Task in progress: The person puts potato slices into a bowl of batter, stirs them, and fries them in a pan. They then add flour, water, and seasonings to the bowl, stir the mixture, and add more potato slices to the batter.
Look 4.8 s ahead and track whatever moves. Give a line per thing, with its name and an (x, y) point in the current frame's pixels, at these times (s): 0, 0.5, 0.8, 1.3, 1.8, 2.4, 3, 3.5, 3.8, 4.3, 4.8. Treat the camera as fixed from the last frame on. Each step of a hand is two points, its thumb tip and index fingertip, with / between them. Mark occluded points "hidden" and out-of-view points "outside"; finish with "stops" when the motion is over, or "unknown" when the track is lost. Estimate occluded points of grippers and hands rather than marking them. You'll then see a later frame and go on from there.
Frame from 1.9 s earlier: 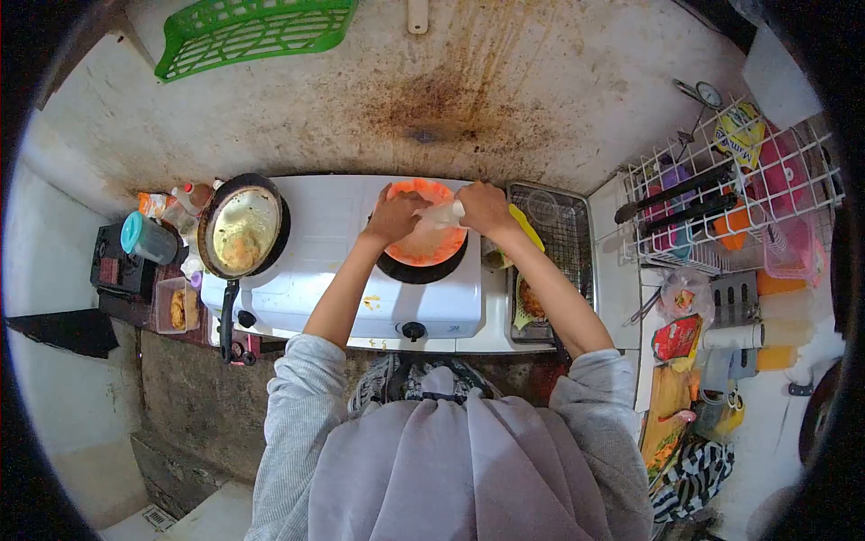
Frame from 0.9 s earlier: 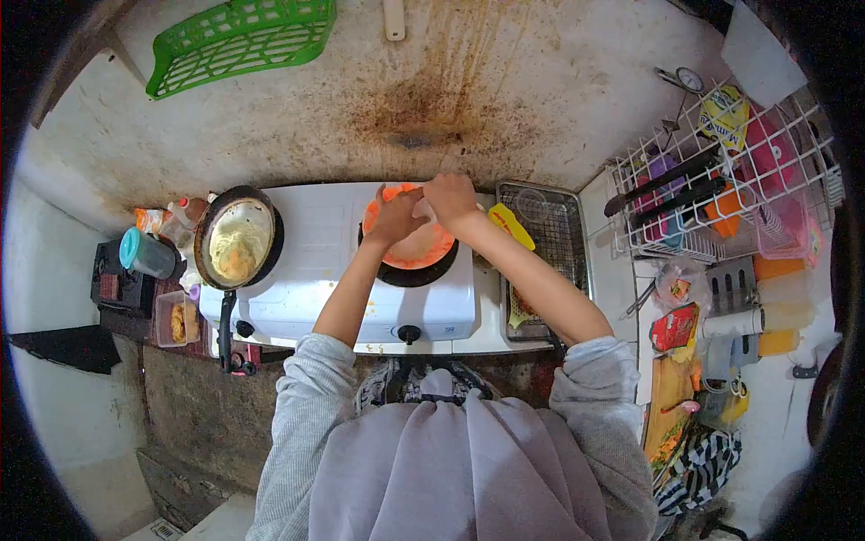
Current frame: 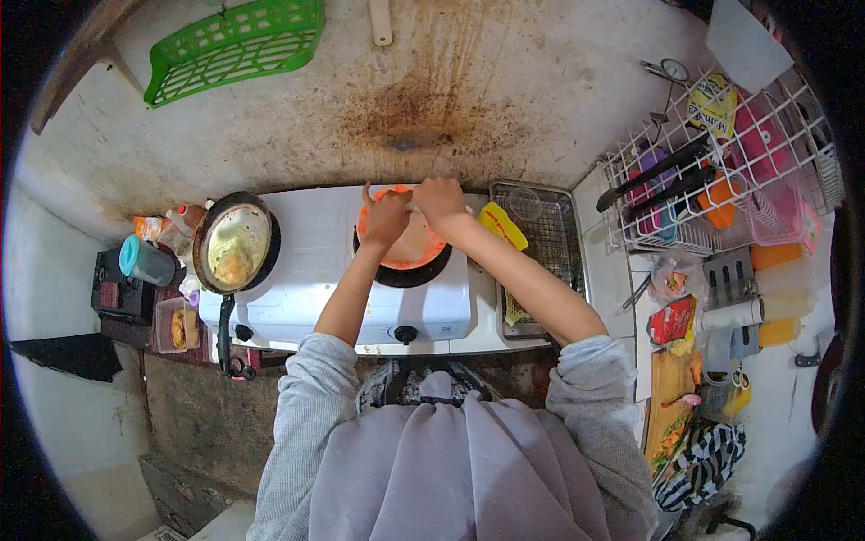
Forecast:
clear plastic flour bag: (415, 211) (421, 216) (419, 217) (417, 218) (407, 218) (416, 220) (413, 219) (450, 202) (483, 226) (573, 241) (548, 251)
left hand: (408, 216)/(410, 200) (403, 227)/(406, 216) (403, 224)/(404, 217) (398, 215)/(399, 212) (384, 212)/(387, 212) (398, 220)/(399, 216) (392, 217)/(393, 212) (424, 178)/(424, 174) (519, 208)/(510, 198) (497, 313)/(500, 299) (282, 366)/(270, 362)
right hand: (429, 204)/(428, 202) (444, 199)/(441, 196) (443, 202)/(439, 201) (444, 208)/(439, 204) (432, 209)/(431, 205) (436, 212)/(435, 207) (433, 208)/(430, 201) (470, 219)/(478, 202) (502, 221)/(507, 202) (582, 234)/(586, 229) (565, 257)/(579, 244)

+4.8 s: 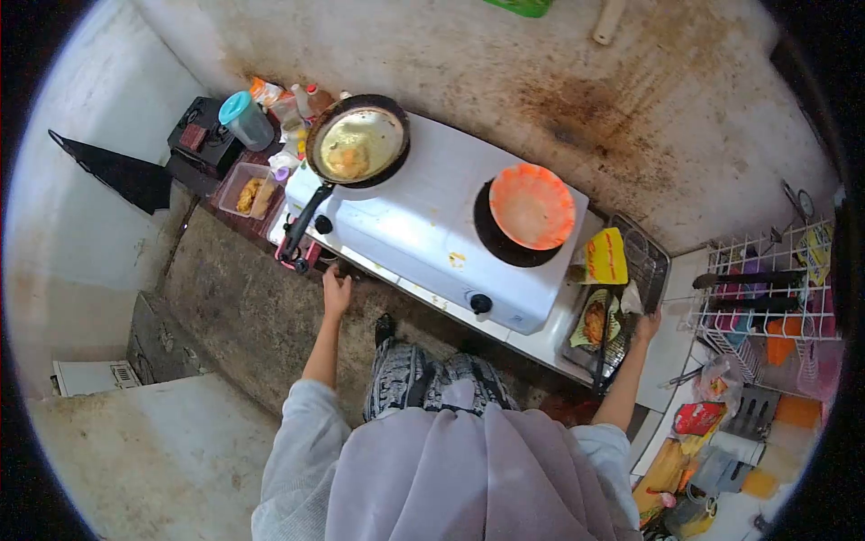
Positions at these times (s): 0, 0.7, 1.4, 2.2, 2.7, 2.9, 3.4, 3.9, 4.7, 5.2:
black frying pan: (358, 141) (358, 141) (358, 141) (350, 138) (344, 122) (353, 127) (361, 133) stops
left hand: (347, 275)/(336, 265) (328, 234)/(323, 238) (301, 233)/(311, 235) (297, 216)/(298, 232) (280, 205)/(282, 221) (291, 207)/(291, 222) (308, 209)/(310, 223) (304, 216)/(315, 226) (318, 229)/(317, 235) (321, 229)/(317, 234)
right hand: (643, 312)/(658, 307) (517, 312)/(530, 309) (502, 293)/(515, 288) (499, 313)/(508, 307) (488, 319)/(504, 315) (484, 322)/(502, 317) (483, 332)/(498, 328) (479, 333)/(492, 329) (482, 338)/(495, 335) (483, 338)/(496, 334)

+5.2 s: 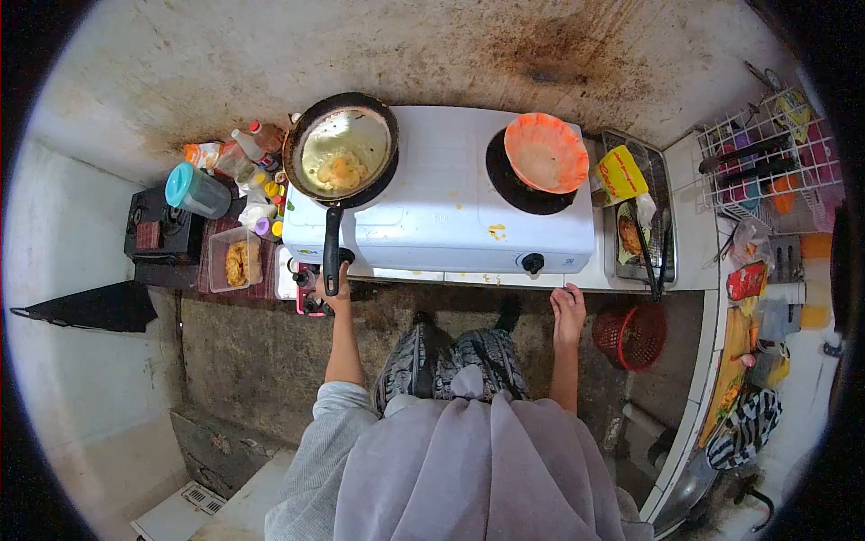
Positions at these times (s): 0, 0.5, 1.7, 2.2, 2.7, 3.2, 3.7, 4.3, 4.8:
orange and white bowl: (546, 154) (546, 154) (546, 154) (546, 154) (546, 154) (546, 155) (648, 281) (720, 358) (781, 324)
black frying pan: (341, 147) (341, 147) (317, 141) (343, 146) (344, 150) (346, 141) stops
left hand: (342, 262)/(337, 269) (319, 262)/(322, 261) (301, 247)/(310, 262) (331, 247)/(336, 261) (336, 252)/(342, 263) (340, 254)/(326, 239) (616, 285)/(616, 282) (716, 358)/(705, 352) (777, 327)/(767, 324)
right hand: (560, 292)/(567, 284) (564, 293)/(571, 285) (560, 305)/(569, 296) (565, 307)/(576, 298) (564, 276)/(578, 266) (563, 176)/(559, 176) (668, 320)/(655, 314) (752, 394)/(753, 388) (775, 353)/(775, 357)

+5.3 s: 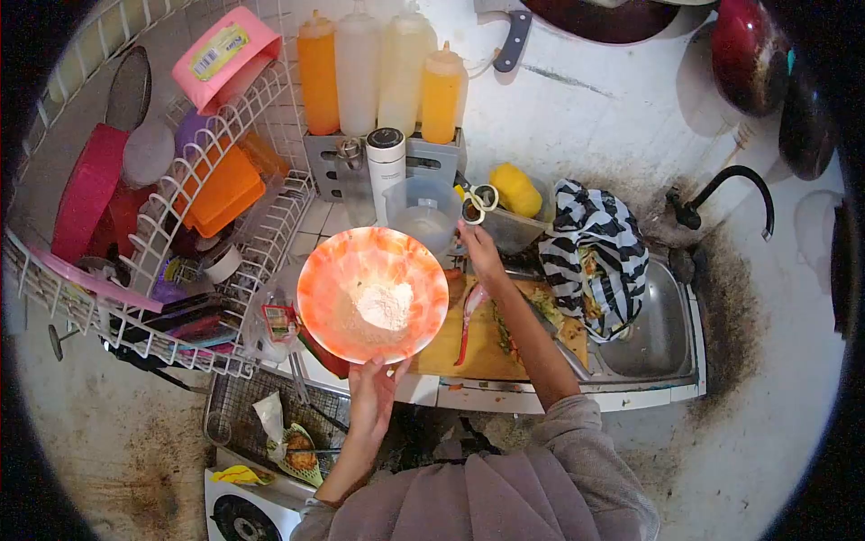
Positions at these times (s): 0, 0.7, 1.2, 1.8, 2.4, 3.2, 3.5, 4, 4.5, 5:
orange and white bowl: (372, 296) (347, 304) (363, 307) (363, 307) (364, 310) (391, 355) (401, 388) (396, 405) stops
clear plastic measuring jug: (422, 216) (436, 225) (458, 240) (459, 234) (457, 233) (472, 231) (446, 233) (426, 225) stops
left hand: (376, 355)/(376, 335) (367, 365)/(356, 343) (380, 369)/(370, 350) (382, 365)/(374, 345) (378, 370)/(377, 351) (380, 423)/(382, 404) (380, 446)/(380, 435) (368, 466)/(373, 458) (363, 470)/(370, 462) (369, 464)/(374, 451)
right hand: (458, 224)/(453, 229) (488, 198)/(483, 205) (495, 182)/(516, 205) (492, 180)/(521, 196) (496, 177)/(521, 198) (524, 187)/(510, 191) (502, 194)/(490, 194) (474, 213)/(471, 230) (473, 212)/(463, 218) (473, 215)/(462, 221)

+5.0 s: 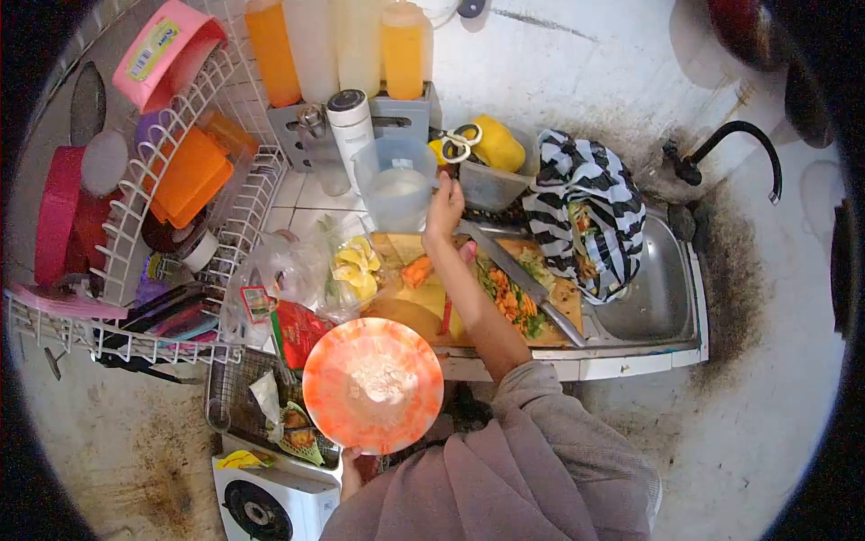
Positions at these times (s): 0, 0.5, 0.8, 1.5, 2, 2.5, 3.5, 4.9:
orange and white bowl: (373, 385) (385, 380) (397, 366) (438, 340) stops
pink plastic spoon: (466, 256) (458, 263) (474, 245) (460, 315) (444, 344) (444, 312) (449, 327) (448, 302)
left hand: (353, 444)/(361, 429) (378, 442)/(376, 419) (390, 429)/(389, 401) (438, 398)/(417, 377) (437, 394)/(419, 374) (427, 390)/(410, 368) (433, 396)/(392, 353) (448, 391)/(392, 351)
right hand: (447, 173)/(436, 181) (452, 313)/(440, 308) (482, 260)/(475, 253) (498, 311)/(497, 305) (503, 342)/(482, 334) (498, 318)/(475, 304) (513, 341)/(488, 322) (507, 326)/(482, 306)

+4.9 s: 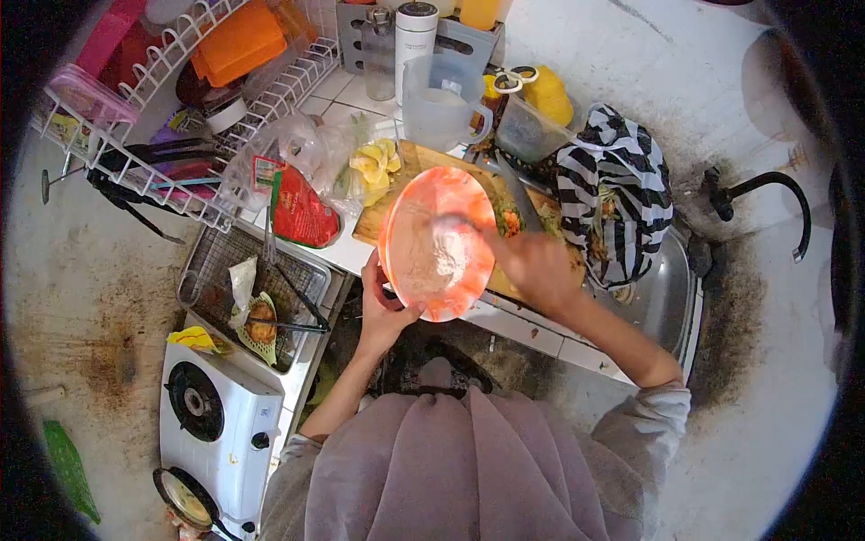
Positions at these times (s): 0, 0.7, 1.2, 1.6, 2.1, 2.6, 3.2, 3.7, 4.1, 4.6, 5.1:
orange and white bowl: (438, 243) (444, 243) (439, 244) (433, 244) (422, 240) (425, 231) (440, 256) (434, 260) (429, 250) (431, 240) (433, 242)
pink plastic spoon: (457, 222) (444, 257) (437, 216) (462, 220) (455, 202) (453, 193) (440, 87) (432, 95) (445, 82) (464, 183) (452, 240)
left hand: (428, 306)/(384, 248) (437, 306)/(393, 258) (414, 295)/(397, 265) (406, 296)/(387, 266) (392, 291)/(389, 264) (395, 281)/(382, 254) (400, 307)/(393, 272) (395, 313)/(391, 279) (389, 297)/(392, 274) (390, 279)/(397, 262) (405, 291)/(396, 264)
right hand: (511, 257)/(492, 225) (486, 284)/(480, 270) (503, 246)/(480, 218) (520, 253)/(499, 224) (520, 233)/(508, 208) (512, 209)/(511, 212) (464, 76)/(474, 81) (456, 90)/(469, 96) (494, 85)/(502, 96) (526, 188)/(539, 193) (508, 265)/(499, 254)

